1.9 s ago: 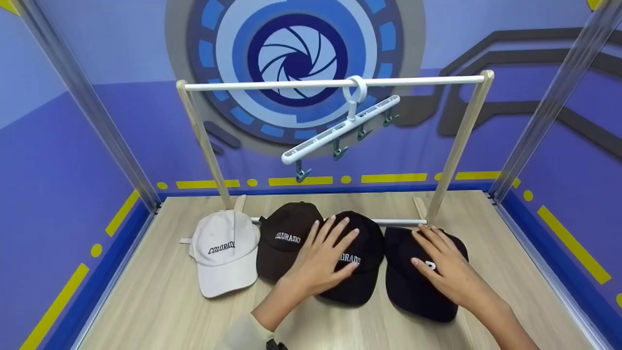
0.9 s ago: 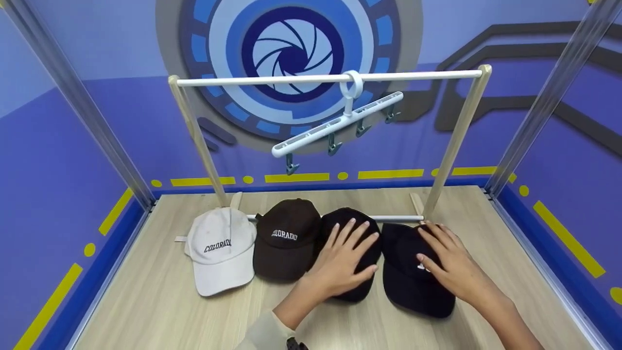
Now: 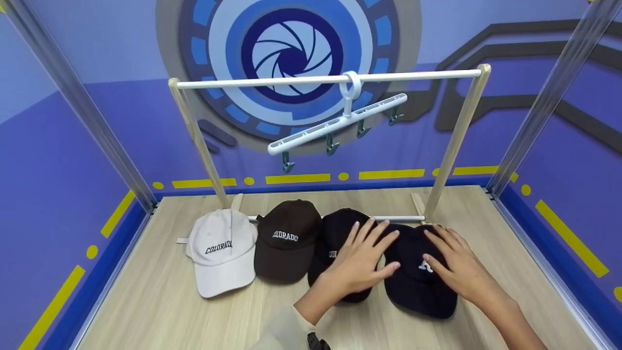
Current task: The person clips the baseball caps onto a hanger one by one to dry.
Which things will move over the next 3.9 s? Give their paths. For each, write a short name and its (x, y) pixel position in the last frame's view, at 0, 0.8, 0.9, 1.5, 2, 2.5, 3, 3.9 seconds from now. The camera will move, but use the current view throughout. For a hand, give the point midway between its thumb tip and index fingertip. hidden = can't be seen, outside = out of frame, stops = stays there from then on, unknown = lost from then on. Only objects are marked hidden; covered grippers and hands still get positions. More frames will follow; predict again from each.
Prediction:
right hand: (427, 246) (436, 249) (437, 250) (443, 251) (446, 253) (454, 247) (451, 238) (449, 235)

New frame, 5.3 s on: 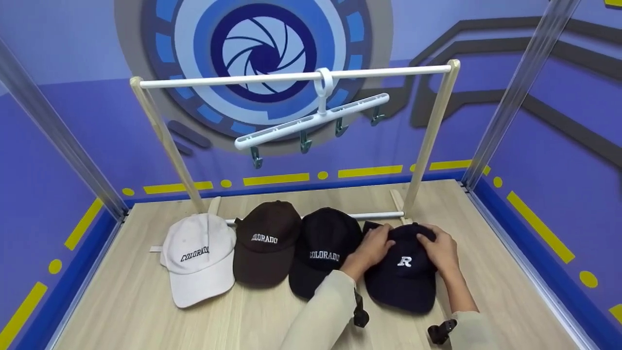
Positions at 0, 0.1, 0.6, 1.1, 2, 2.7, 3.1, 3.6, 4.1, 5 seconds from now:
navy cap with white R: (402, 266) (403, 266) (403, 267) (403, 265) (404, 263) (404, 259) (396, 253) (392, 250) (388, 253) (383, 239)
left hand: (396, 240) (396, 240) (398, 233) (394, 227) (393, 226) (389, 227) (385, 220) (382, 219) (381, 218) (382, 198)
right hand: (422, 232) (423, 232) (424, 231) (421, 226) (415, 224) (416, 222) (414, 219) (410, 218) (402, 220) (400, 200)

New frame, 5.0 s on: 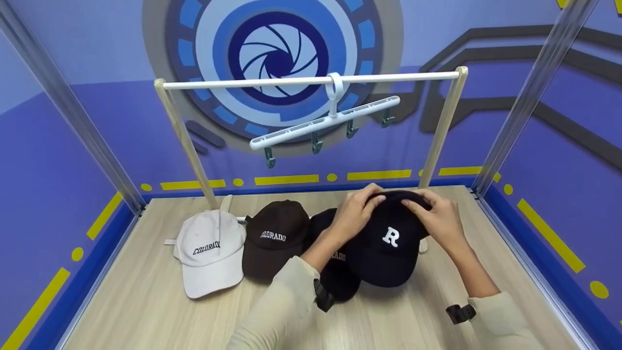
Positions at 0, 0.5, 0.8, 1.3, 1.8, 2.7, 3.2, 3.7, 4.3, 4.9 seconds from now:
navy cap with white R: (388, 239) (386, 227) (389, 221) (388, 212) (386, 203) (395, 202) (397, 206) (395, 208) (394, 211) (395, 214)
left hand: (388, 199) (390, 186) (392, 180) (393, 171) (392, 162) (389, 131) (380, 126) (372, 130) (402, 146) (408, 154)
right hand: (406, 202) (408, 188) (410, 182) (412, 174) (410, 166) (418, 168) (420, 171) (415, 173) (414, 176) (415, 179)

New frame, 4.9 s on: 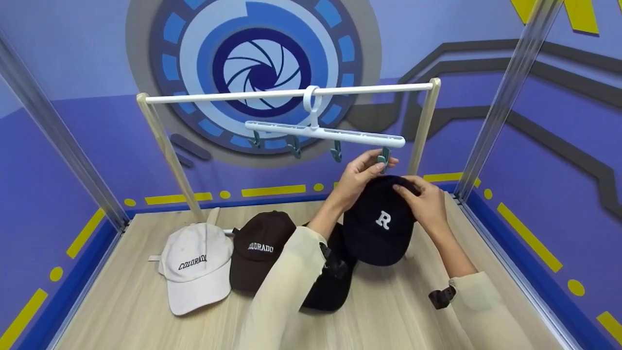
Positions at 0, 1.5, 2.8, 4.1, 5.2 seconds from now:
left hand: (389, 162) (389, 162) (390, 160) (369, 184) (346, 210)

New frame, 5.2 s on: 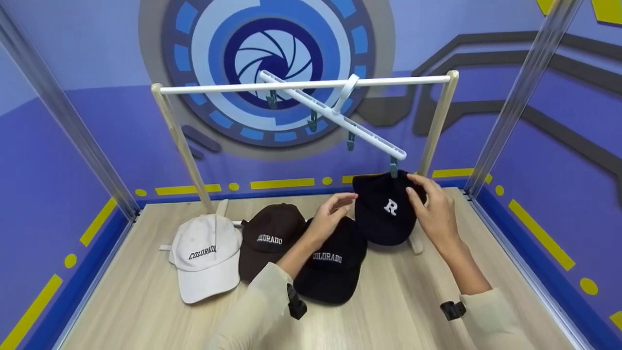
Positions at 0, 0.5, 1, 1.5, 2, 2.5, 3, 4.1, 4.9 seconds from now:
left hand: (356, 204) (348, 212) (341, 220) (337, 232) (332, 240) (329, 240) (325, 235) (326, 230) (327, 218)
right hand: (411, 185) (401, 193) (383, 206) (368, 215) (355, 230) (350, 232) (345, 234) (356, 226) (351, 221)

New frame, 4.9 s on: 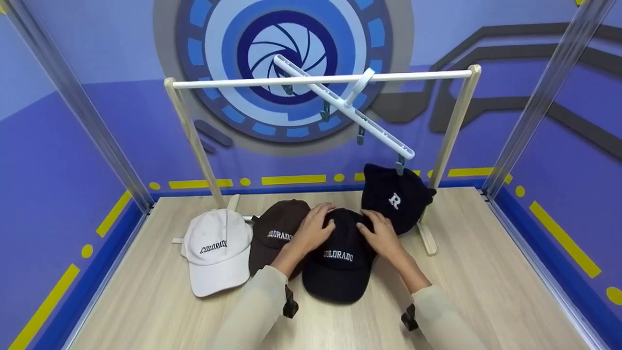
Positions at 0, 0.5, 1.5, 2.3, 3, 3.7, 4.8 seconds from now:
left hand: (338, 216) (341, 211) (340, 216) (344, 216) (345, 218) (348, 217) (362, 218)

